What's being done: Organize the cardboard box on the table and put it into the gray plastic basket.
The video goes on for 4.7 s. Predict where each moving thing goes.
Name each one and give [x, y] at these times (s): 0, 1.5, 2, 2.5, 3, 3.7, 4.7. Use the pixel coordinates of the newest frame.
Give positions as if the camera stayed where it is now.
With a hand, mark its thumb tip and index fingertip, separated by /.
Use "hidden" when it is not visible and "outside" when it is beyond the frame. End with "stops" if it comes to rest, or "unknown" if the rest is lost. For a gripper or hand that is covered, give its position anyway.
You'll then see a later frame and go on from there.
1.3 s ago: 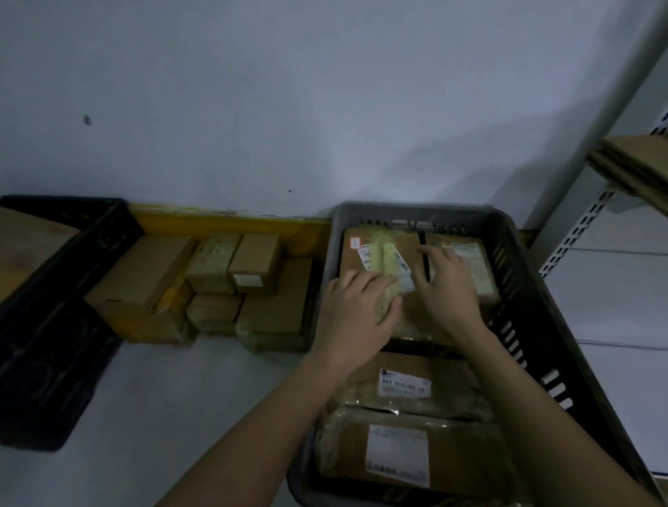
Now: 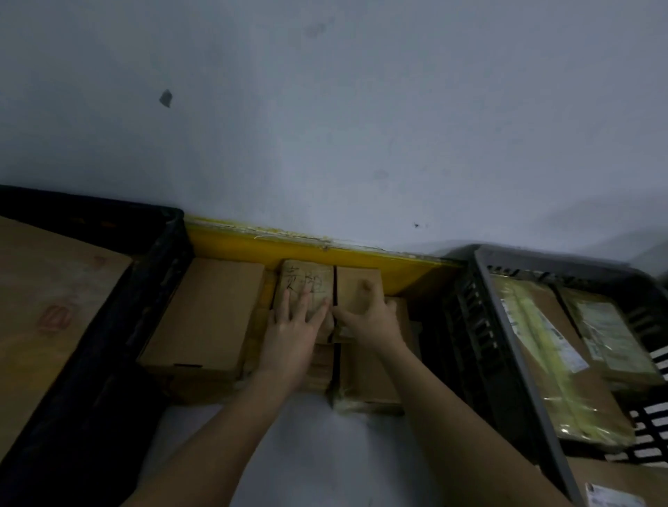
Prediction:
small box with handwritten 2-4 label: [359, 298] outside outside outside outside outside [649, 427]
left hand: [300, 333]/[327, 290] [649, 290]/[585, 253] outside outside [629, 474]/[612, 416] [589, 448]/[593, 413] [591, 455]/[593, 412]
right hand: [330, 306]/[364, 280] outside outside outside outside outside [647, 432]/[625, 401]

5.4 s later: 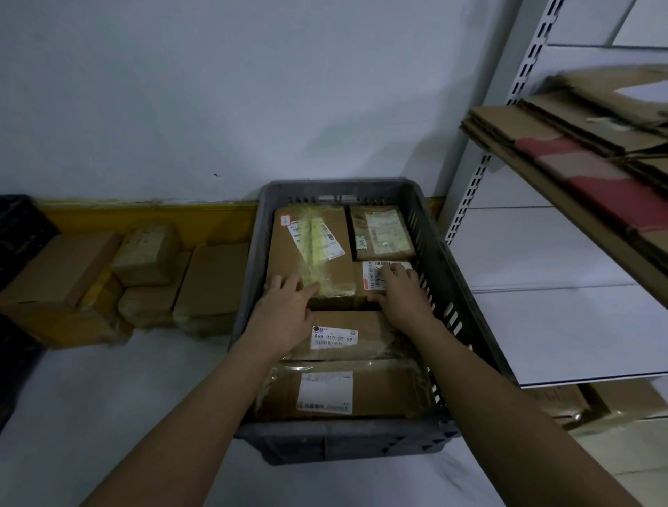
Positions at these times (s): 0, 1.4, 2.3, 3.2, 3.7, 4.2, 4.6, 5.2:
small box wrapped in yellowish tape: [146, 254] [146, 254] [142, 245] [212, 171] [292, 184] [357, 207] [371, 210] [374, 206]
left hand: [311, 305]/[319, 276] [128, 259]/[111, 245] [147, 249]/[126, 239] [176, 168]/[183, 165] [278, 175]/[268, 166] [286, 277]/[261, 227] [268, 281]/[254, 229] [268, 284]/[254, 229]
right hand: [370, 294]/[379, 268] [141, 256]/[156, 256] [171, 245]/[180, 251] [195, 176]/[237, 162] [272, 224]/[318, 159] [341, 216]/[379, 176] [353, 206]/[379, 189] [351, 204]/[384, 192]

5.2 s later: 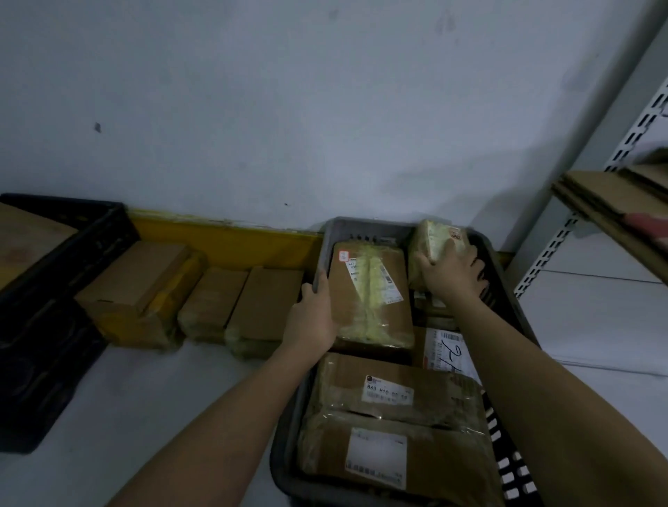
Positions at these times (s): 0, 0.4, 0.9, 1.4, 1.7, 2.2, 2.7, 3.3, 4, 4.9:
larger box with blue and white label: [263, 310] [263, 310] [263, 310] [265, 306] [262, 312] [219, 270] [204, 312] [223, 275] [208, 268] [205, 327]
left hand: [324, 321]/[319, 264] [342, 295]/[315, 265] [220, 312]/[212, 306] [235, 336]/[239, 329] [228, 311]/[227, 317] [159, 281]/[156, 281] [138, 339]/[120, 320] [142, 269]/[201, 279] [137, 348]/[125, 279] [89, 284]/[116, 273]
right hand: [417, 251]/[452, 242] [364, 250]/[387, 237] [239, 280]/[269, 266] [268, 334]/[288, 334] [281, 313]/[299, 307] [225, 286]/[266, 292] [212, 338]/[267, 326] [195, 425]/[127, 375] [229, 374]/[358, 306] [278, 304]/[353, 239]

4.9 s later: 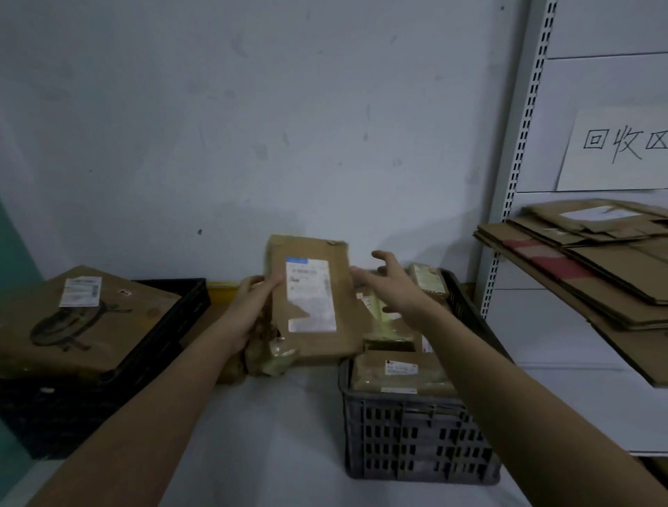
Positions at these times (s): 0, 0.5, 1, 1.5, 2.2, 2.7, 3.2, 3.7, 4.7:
larger box with blue and white label: [310, 301] [326, 286] [389, 293] [375, 284] stops
box with yellow tape stripe and white label: [269, 346] [269, 346] [269, 346] [269, 346] [269, 346] [269, 346] [269, 346] [269, 346] [278, 335]
left hand: [283, 273]/[273, 281] [310, 273]/[304, 291] [376, 292]/[361, 291] [367, 314]/[367, 290] [365, 310]/[368, 289] [370, 305]/[356, 285] [278, 337]/[268, 342] [261, 347]/[259, 347] [262, 349]/[259, 344]
right hand: [350, 267]/[369, 253] [315, 336]/[340, 285] [390, 323]/[397, 295] [387, 306]/[382, 292] [419, 287]/[421, 288] [396, 282]/[393, 290] [299, 316]/[302, 323] [272, 343]/[277, 351] [279, 333]/[296, 336]

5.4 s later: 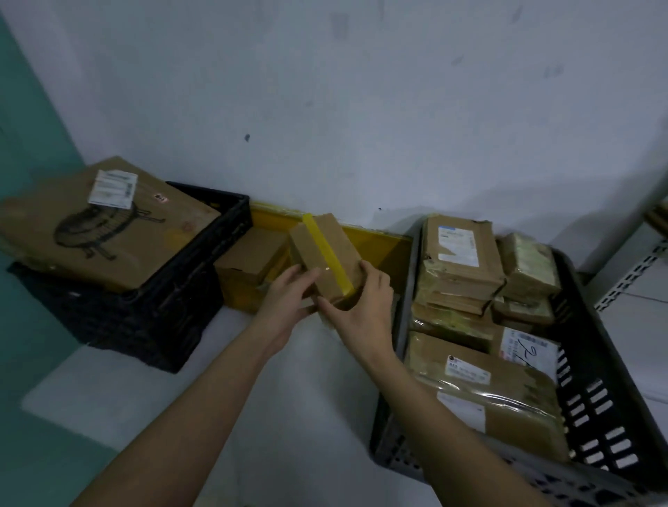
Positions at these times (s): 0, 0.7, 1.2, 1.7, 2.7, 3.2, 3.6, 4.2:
box with yellow tape stripe and white label: [327, 258] [329, 251] [380, 274] [543, 327] [538, 316] [539, 316] [550, 325] [550, 325]
left hand: [318, 268]/[322, 262] [306, 255]/[318, 251] [350, 285]/[334, 263] [434, 333]/[431, 322] [430, 353]/[438, 348] [428, 357]/[432, 351] [425, 323]/[422, 301] [261, 278]/[246, 269]
right hand: [316, 297]/[359, 260] [340, 272]/[369, 239] [391, 296]/[412, 289] [588, 369]/[580, 365] [507, 347]/[534, 312] [521, 341]/[538, 311] [479, 291]/[476, 276] [278, 268]/[288, 274]

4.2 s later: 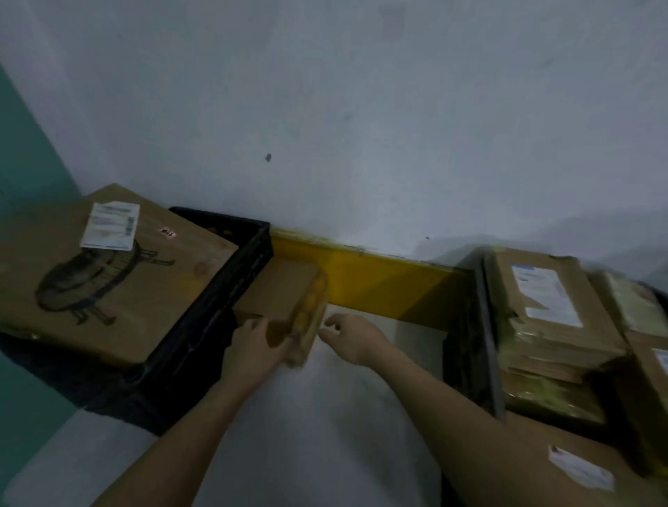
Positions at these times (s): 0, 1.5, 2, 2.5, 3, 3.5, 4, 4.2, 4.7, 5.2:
flat box with white label and red sticker: [276, 293] [328, 276] [380, 292] [426, 350] [522, 369] [609, 474] outside outside outside outside
left hand: [294, 336]/[273, 320] [330, 300]/[332, 293] [362, 343]/[360, 321] [376, 311]/[382, 300] [471, 355]/[452, 309] [552, 453]/[555, 405] [534, 496]/[518, 407] [541, 493]/[487, 401] [472, 435]/[439, 393] [284, 325]/[269, 316]
right hand: [317, 325]/[326, 328] [329, 346]/[323, 312] [445, 351]/[451, 329] [547, 352]/[555, 318] [630, 367]/[665, 338] [654, 464]/[667, 423] outside/[574, 471] outside/[580, 469] [567, 452]/[557, 425] [344, 340]/[351, 321]

